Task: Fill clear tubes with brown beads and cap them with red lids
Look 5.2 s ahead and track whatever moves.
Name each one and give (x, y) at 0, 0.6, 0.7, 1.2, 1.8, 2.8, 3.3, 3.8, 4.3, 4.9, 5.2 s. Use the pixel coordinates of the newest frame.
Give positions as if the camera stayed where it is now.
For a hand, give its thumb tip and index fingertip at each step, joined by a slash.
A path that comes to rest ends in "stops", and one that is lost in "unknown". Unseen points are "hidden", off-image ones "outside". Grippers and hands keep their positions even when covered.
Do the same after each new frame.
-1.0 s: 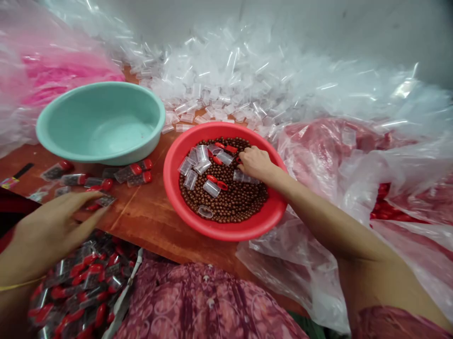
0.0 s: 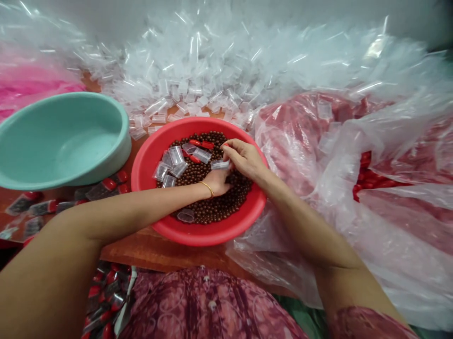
clear plastic tube: hidden (215, 172) (213, 167) (209, 168) (211, 168) (218, 182) (170, 172) hidden hidden hidden hidden
clear plastic tube: (220, 165) (206, 186) (203, 191) (203, 191) (203, 191) (203, 191) (203, 191) (198, 174) (186, 156) (202, 144) (202, 144)
red lid: hidden (230, 143) (230, 144) (229, 163) (215, 160) (221, 181) (173, 168) hidden hidden hidden hidden
left hand: (230, 186)/(233, 178) (219, 187)/(221, 172) (217, 183)/(219, 168) (214, 182)/(212, 173) (213, 177)/(210, 175) (213, 193)/(215, 186) (174, 183)/(172, 175) (91, 217)/(93, 207) (161, 142)/(174, 148) (178, 198)/(177, 202) (199, 199)/(200, 198)
right hand: (223, 147)/(222, 153) (230, 141)/(225, 143) (229, 147)/(225, 142) (213, 175)/(219, 167) (214, 161)/(206, 155) (215, 130)/(195, 136) (199, 144)/(194, 150) (202, 187)/(202, 177) (188, 185)/(184, 191) (208, 190)/(206, 192) (213, 158)/(215, 160)

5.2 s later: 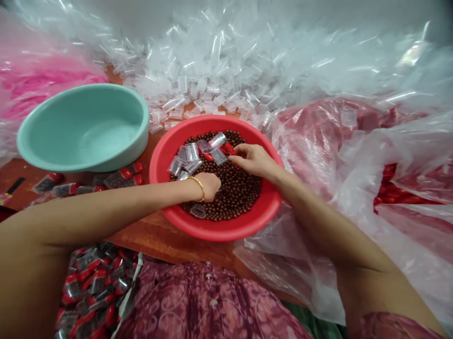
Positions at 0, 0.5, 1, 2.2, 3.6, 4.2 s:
clear plastic tube: hidden (244, 174) (225, 164) (222, 164) (218, 171) (225, 175)
red lid: (230, 149) (247, 132) (267, 135) (232, 155) (224, 169) (234, 172)
left hand: (210, 196)/(211, 195) (243, 181)/(241, 178) (231, 177)/(232, 161) (227, 176)/(230, 164) (222, 182)/(217, 178) (226, 188)/(223, 183)
right hand: (228, 156)/(229, 158) (242, 136)/(244, 140) (252, 132)/(256, 134) (230, 163)/(222, 155) (234, 182)/(219, 165) (236, 133)/(223, 156)

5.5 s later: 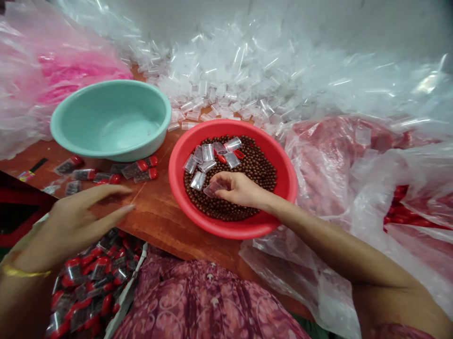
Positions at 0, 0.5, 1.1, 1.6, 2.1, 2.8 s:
clear plastic tube: (212, 188) (221, 182) (232, 176) (243, 170) (242, 169) (241, 175)
red lid: (239, 154) (240, 153) (244, 136) (247, 137) (255, 142) (242, 153)
left hand: (131, 205)/(131, 194) (221, 184)/(216, 183) (247, 175)/(244, 175) (251, 175)/(246, 170) (246, 177)/(247, 168) (241, 183)/(240, 174)
right hand: (216, 192)/(211, 189) (241, 149)/(240, 154) (247, 145)/(248, 144) (256, 143)/(253, 139) (261, 152)/(253, 150) (248, 168)/(243, 157)

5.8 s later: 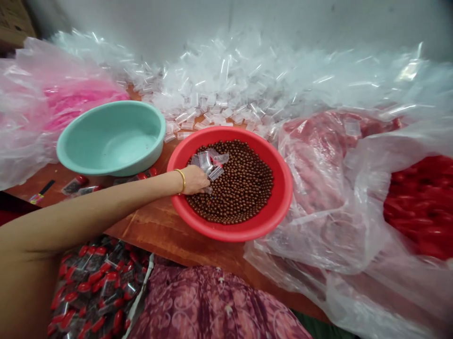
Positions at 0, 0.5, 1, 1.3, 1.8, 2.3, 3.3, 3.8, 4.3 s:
clear plastic tube: (206, 188) (220, 173) (235, 156) (223, 160) (233, 157) (234, 164) (241, 167) (236, 169) (235, 175)
bunch of red lids: hidden (311, 147) (272, 155) (246, 162) (234, 174) stops
red lid: hidden hidden hidden hidden hidden (256, 156) (251, 160) (244, 163) (243, 172)
left hand: (205, 190)/(201, 189) (241, 179)/(239, 178) (239, 161)/(238, 158) (227, 168)/(227, 161) (242, 170)/(239, 159) (240, 174)/(237, 171) (244, 175)/(243, 173) (246, 175)/(238, 174) (239, 186)/(235, 180)

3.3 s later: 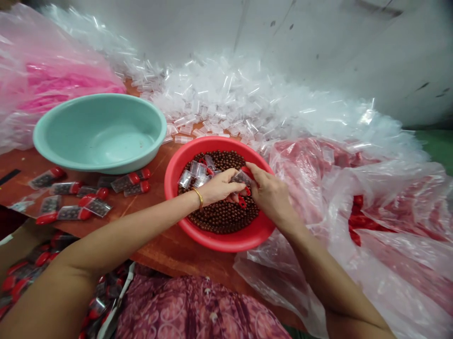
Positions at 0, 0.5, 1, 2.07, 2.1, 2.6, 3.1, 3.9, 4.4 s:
clear plastic tube: (241, 179) (236, 180) (234, 185) (241, 193) (241, 193) (231, 198) (135, 189) (137, 213) hidden
red lid: (249, 172) (244, 175) (242, 183) (251, 191) (250, 192) (238, 199) (144, 187) (145, 218) hidden
left hand: (243, 187)/(243, 184) (245, 187)/(239, 185) (238, 196)/(235, 190) (241, 202)/(236, 197) (241, 202)/(236, 198) (234, 205)/(230, 198) (144, 193)/(143, 190) (213, 173)/(207, 166) (233, 209)/(232, 211)
right hand: (253, 179)/(245, 164) (252, 184)/(241, 169) (247, 194)/(240, 174) (254, 167)/(244, 163) (253, 165)/(239, 164) (226, 172)/(217, 159) (234, 190)/(235, 187) (239, 180)/(239, 178) (243, 175)/(241, 172)

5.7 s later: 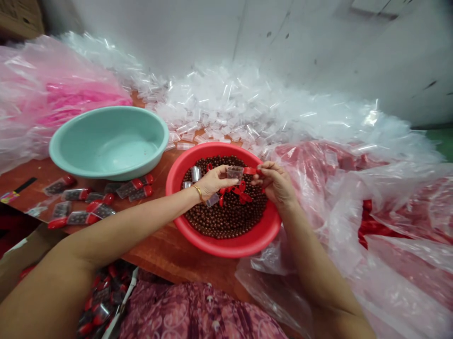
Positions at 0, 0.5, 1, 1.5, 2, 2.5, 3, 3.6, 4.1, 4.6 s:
clear plastic tube: (234, 173) (229, 171) (231, 175) (232, 174) (226, 168) (231, 173) (233, 178) (232, 177) (230, 180) (228, 177)
red lid: (251, 171) (243, 185) (253, 174) (256, 178) (235, 208) (260, 174) (249, 171) (244, 169) (238, 175) (243, 175)
left hand: (242, 183)/(240, 173) (239, 175)/(234, 172) (238, 177)/(236, 176) (240, 184)/(238, 177) (224, 169)/(230, 165) (229, 175)/(237, 172) (233, 190)/(239, 181) (236, 191)/(237, 183) (233, 191)/(241, 179) (243, 190)/(234, 183)
right hand: (258, 171)/(261, 168) (246, 188)/(242, 187) (252, 184)/(249, 182) (254, 179)/(248, 180) (236, 210)/(242, 209) (247, 179)/(248, 183) (239, 177)/(240, 180) (242, 176)/(243, 175) (241, 176)/(235, 175) (236, 184)/(232, 170)

